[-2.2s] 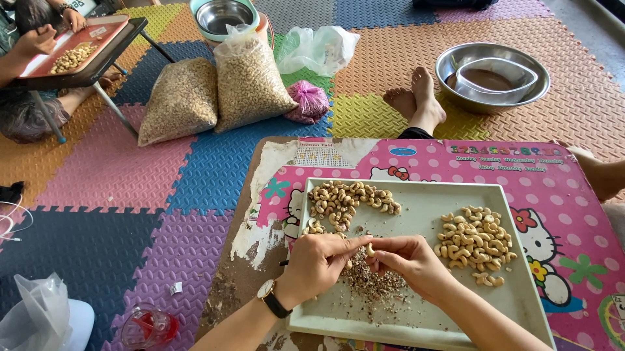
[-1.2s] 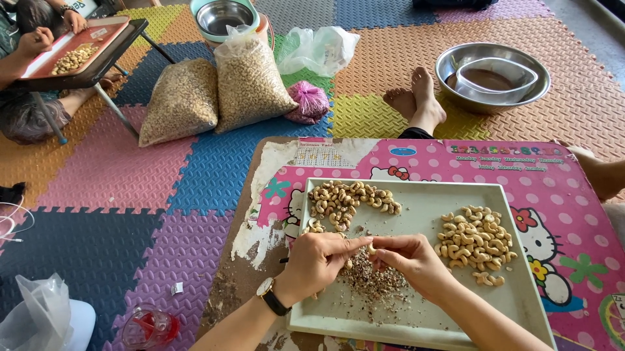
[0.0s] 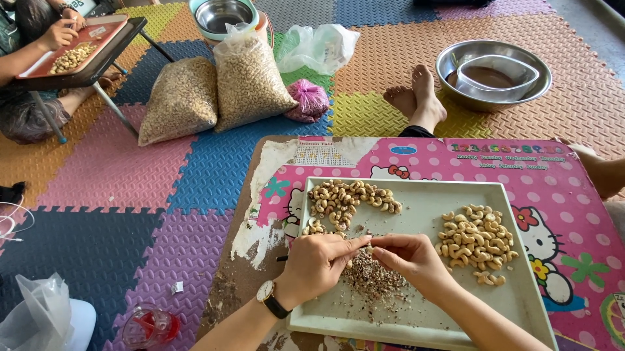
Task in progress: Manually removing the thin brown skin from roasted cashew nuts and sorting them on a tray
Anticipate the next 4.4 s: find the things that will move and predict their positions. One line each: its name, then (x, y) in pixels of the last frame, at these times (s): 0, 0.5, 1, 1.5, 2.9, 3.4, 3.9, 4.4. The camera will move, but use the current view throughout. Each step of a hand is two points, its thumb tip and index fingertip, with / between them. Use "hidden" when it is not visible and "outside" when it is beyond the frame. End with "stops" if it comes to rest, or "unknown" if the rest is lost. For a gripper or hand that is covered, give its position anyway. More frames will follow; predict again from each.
left hand: (354, 252)/(368, 236) (347, 248)/(367, 235) (351, 248)/(367, 234) (345, 247)/(366, 234) (357, 249)/(362, 224) (359, 252)/(368, 228) stops

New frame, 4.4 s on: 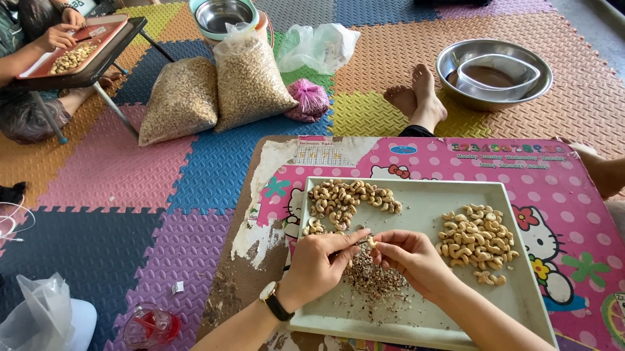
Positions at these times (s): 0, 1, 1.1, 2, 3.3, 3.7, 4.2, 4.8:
right hand: (379, 246)/(371, 244) (371, 256)/(368, 249) (371, 258)/(369, 246) (381, 253)/(370, 246) (383, 247)/(373, 241) stops

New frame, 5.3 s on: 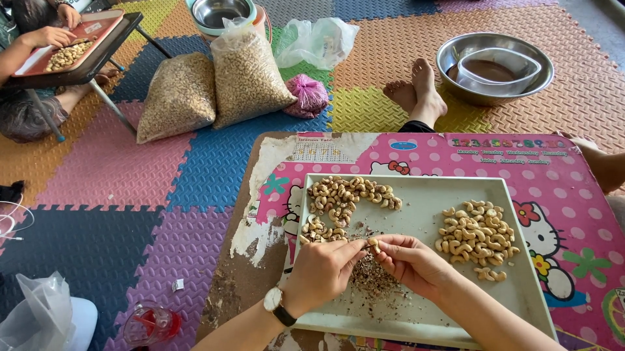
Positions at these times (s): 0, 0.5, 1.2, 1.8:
small black-handled peeling knife: (329, 256) (324, 254) (317, 249) (323, 250)
left hand: (363, 255)/(365, 241) (359, 261)/(362, 251) (352, 243)/(344, 237) (358, 245)/(351, 243)
right hand: (381, 247)/(370, 240) (377, 254)/(369, 249) (389, 240)/(385, 228) (469, 222)/(474, 220)

